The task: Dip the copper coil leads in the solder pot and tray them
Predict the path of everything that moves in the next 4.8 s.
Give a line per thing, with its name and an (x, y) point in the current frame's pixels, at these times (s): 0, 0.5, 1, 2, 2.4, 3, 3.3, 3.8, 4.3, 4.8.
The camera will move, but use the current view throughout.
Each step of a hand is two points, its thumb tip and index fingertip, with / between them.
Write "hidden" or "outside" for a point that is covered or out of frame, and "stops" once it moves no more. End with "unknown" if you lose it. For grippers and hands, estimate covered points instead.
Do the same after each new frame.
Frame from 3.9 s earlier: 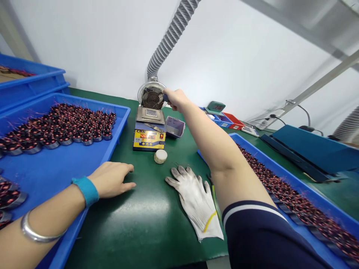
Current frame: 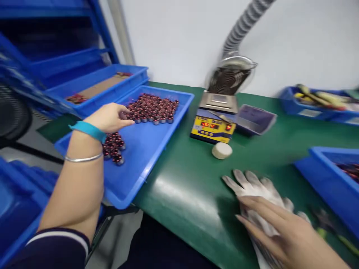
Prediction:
copper coil with wire leads: (119, 159) (120, 157) (139, 152) (217, 153) (216, 151) (211, 153) (214, 154) (254, 95) (227, 77) (225, 83)
left hand: (135, 123)/(131, 114) (125, 159)/(121, 156) (144, 156)/(132, 154) (220, 139)/(224, 138) (188, 110)/(195, 115) (200, 117)/(192, 124) (215, 152)/(210, 143) (210, 139)/(199, 144) (203, 149)/(191, 149) (203, 150)/(191, 150)
right hand: (250, 218)/(245, 205) (183, 185)/(180, 182) (185, 184)/(183, 180) (212, 159)/(209, 145) (210, 159)/(211, 148) (203, 161)/(210, 151) (203, 163)/(210, 150) (249, 87)/(248, 99) (225, 71)/(228, 74) (223, 78)/(228, 81)

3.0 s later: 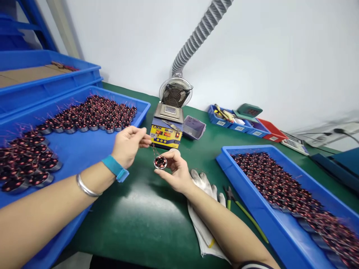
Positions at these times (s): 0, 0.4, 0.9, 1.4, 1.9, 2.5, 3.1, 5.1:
copper coil with wire leads: (160, 162) (163, 163) (189, 112) (174, 93) (173, 98) (180, 90) (182, 100) hidden
left hand: (151, 128)/(145, 135) (164, 161)/(161, 152) (162, 147)/(154, 152) (158, 157)/(148, 157) (157, 157)/(148, 158) (158, 160)/(148, 158) (157, 162)/(149, 159) (45, 173)/(37, 168)
right hand: (155, 171)/(161, 159) (155, 172)/(162, 158) (186, 105)/(187, 114) (172, 88)/(175, 91) (171, 93)/(175, 97) (178, 82)/(179, 91) (175, 97)/(179, 101) (198, 204)/(198, 193)

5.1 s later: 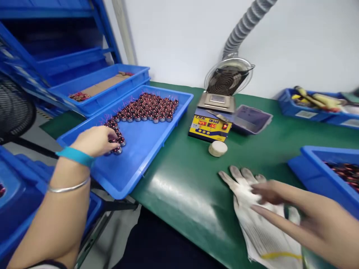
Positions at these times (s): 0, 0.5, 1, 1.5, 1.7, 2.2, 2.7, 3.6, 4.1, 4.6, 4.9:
copper coil with wire leads: hidden hidden (194, 149) (201, 148) (199, 147) (201, 147) (201, 148) (198, 150) (194, 156) (197, 155) (201, 151)
left hand: (121, 144)/(117, 140) (121, 147)/(117, 147) (198, 153)/(190, 153) (209, 141)/(199, 142) (201, 129)/(191, 134) (197, 140)/(195, 138) (199, 139)/(194, 138) (200, 138)/(193, 140) (190, 144)/(179, 146) (192, 135)/(175, 143) (180, 108)/(172, 122)
right hand: (251, 203)/(253, 192) (171, 182)/(172, 179) (186, 165)/(195, 142) (194, 155)/(197, 142) (193, 155)/(197, 144) (193, 155)/(198, 143) (194, 155)/(197, 144) (191, 160)/(196, 147) (188, 165)/(191, 152) (191, 164)/(194, 150) (194, 161)/(198, 147)

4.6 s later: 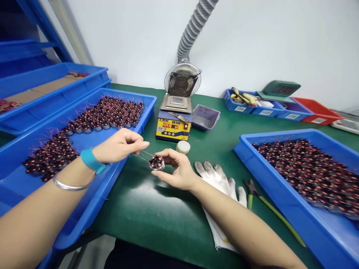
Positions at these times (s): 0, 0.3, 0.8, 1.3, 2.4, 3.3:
copper coil with wire leads: (157, 163) (161, 158) (186, 81) (180, 83) hidden (184, 85)
left hand: (150, 144)/(134, 154) (132, 117)/(127, 132) (156, 171)/(151, 165) stops
right hand: (152, 174)/(154, 158) (154, 170)/(159, 154) (182, 74)/(184, 82) (177, 80)/(184, 81) unknown

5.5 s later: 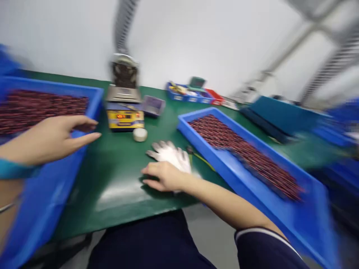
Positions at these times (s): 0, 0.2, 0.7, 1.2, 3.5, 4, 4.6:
copper coil with wire leads: hidden hidden outside outside hidden hidden (121, 72)
right hand: (146, 180)/(143, 173) (110, 188)/(105, 187) (116, 190)/(111, 187) (122, 165)/(117, 159) unknown

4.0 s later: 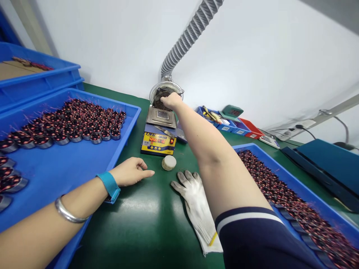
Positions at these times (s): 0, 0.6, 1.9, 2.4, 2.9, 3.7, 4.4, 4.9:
copper coil with wire leads: hidden (164, 96) (241, 161) outside hidden hidden hidden hidden
flat metal scraper: (166, 132) (166, 132) (166, 132) (166, 132) (166, 132) (172, 119) (173, 117) (170, 116)

